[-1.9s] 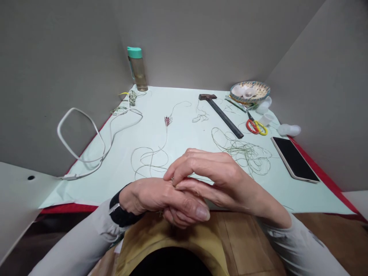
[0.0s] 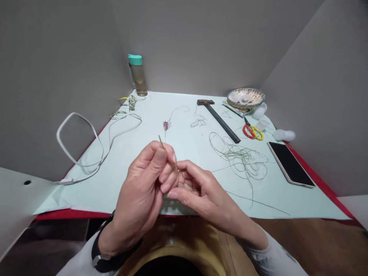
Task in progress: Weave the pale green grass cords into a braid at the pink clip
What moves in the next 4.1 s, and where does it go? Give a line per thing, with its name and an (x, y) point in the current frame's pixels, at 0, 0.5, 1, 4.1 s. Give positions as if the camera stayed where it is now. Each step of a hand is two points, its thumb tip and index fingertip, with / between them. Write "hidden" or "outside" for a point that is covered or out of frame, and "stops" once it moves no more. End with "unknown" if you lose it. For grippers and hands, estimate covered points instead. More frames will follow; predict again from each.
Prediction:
bunch of pale green cords: (171, 159) (163, 161) (159, 163) (149, 172)
left hand: (167, 142)/(173, 165) (148, 139)/(151, 146) (146, 139)/(145, 148) (131, 140)/(128, 134)
right hand: (165, 190)/(166, 175) (181, 171)/(182, 181) (189, 175)/(185, 189) (291, 228)/(275, 206)

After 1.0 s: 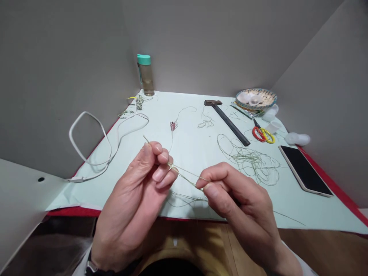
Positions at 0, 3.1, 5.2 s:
bunch of pale green cords: (171, 166) (158, 174) (173, 161)
left hand: (158, 141)/(158, 151) (140, 140)/(139, 135) (178, 155)/(180, 159)
right hand: (202, 180)/(198, 195) (309, 241)/(289, 215) unknown

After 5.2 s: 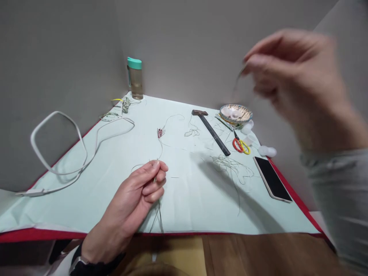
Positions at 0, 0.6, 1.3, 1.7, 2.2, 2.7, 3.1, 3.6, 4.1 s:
bunch of pale green cords: (158, 172) (163, 183) (146, 175) (143, 172) (141, 170) (141, 169) (142, 169) (145, 184) (137, 182)
left hand: (163, 166)/(164, 171) (166, 172)/(170, 176) (147, 157)/(150, 164) (142, 158)/(144, 173) (138, 158)/(139, 176) (140, 157)/(142, 176) (142, 171)/(141, 182) (158, 182)/(159, 192) (148, 181)/(152, 190)

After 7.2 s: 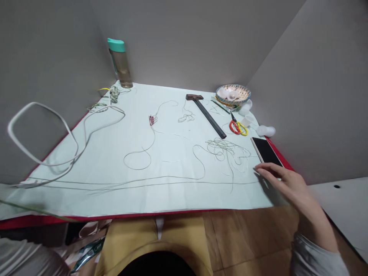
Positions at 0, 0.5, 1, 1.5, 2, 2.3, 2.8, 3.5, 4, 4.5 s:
bunch of pale green cords: hidden hidden (95, 134) (120, 154) (171, 171) (146, 169) (122, 163) (105, 119) (111, 125) (126, 128)
thin pale green cord: (186, 117) (186, 117) (186, 117) (186, 117) (186, 117) (186, 117) (186, 117) (186, 117) (183, 107) (179, 100)
short white cord: hidden hidden hidden (167, 140) (196, 109) (259, 97) (305, 151) (214, 77) hidden hidden
right hand: (257, 169)/(255, 171) (242, 151)/(243, 155) unknown

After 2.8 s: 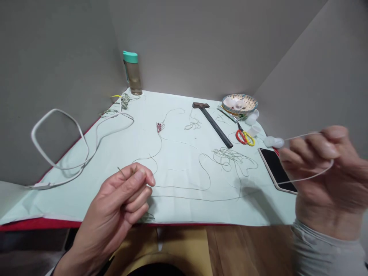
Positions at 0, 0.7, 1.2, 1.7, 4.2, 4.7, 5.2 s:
bunch of pale green cords: (135, 172) (121, 128) (125, 133) (139, 137) hidden (48, 178) (87, 180)
thin pale green cord: (192, 125) (192, 125) (191, 115) (192, 113) (199, 27) (155, 51) (130, 65)
short white cord: (322, 170) (222, 87) hidden hidden hidden hidden hidden
left hand: (149, 167)/(149, 184) (131, 124)/(137, 130) (138, 128)/(141, 139) (152, 134)/(153, 141) unknown
right hand: (311, 149)/(324, 139) (221, 110)/(218, 110) (197, 111)/(196, 113) (205, 97)/(209, 94) outside/(252, 18) unknown

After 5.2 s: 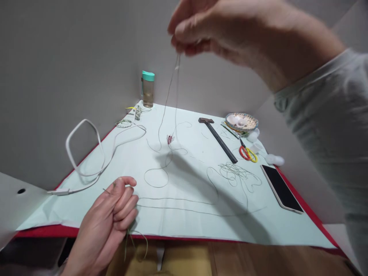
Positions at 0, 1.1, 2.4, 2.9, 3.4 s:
bunch of pale green cords: (116, 187) (166, 180) (147, 152) (156, 152) (161, 170)
tangled pale green cord: (236, 175) (228, 155) (239, 130) (246, 142) (215, 180)
thin pale green cord: (173, 96) (173, 153) stops
left hand: (129, 176)/(131, 186) (180, 174)/(179, 187) (158, 153)/(159, 162) (168, 152)/(168, 157) (170, 167)/(174, 179)
right hand: (183, 29)/(177, 39) (232, 127)/(234, 130) (310, 104)/(319, 109) unknown

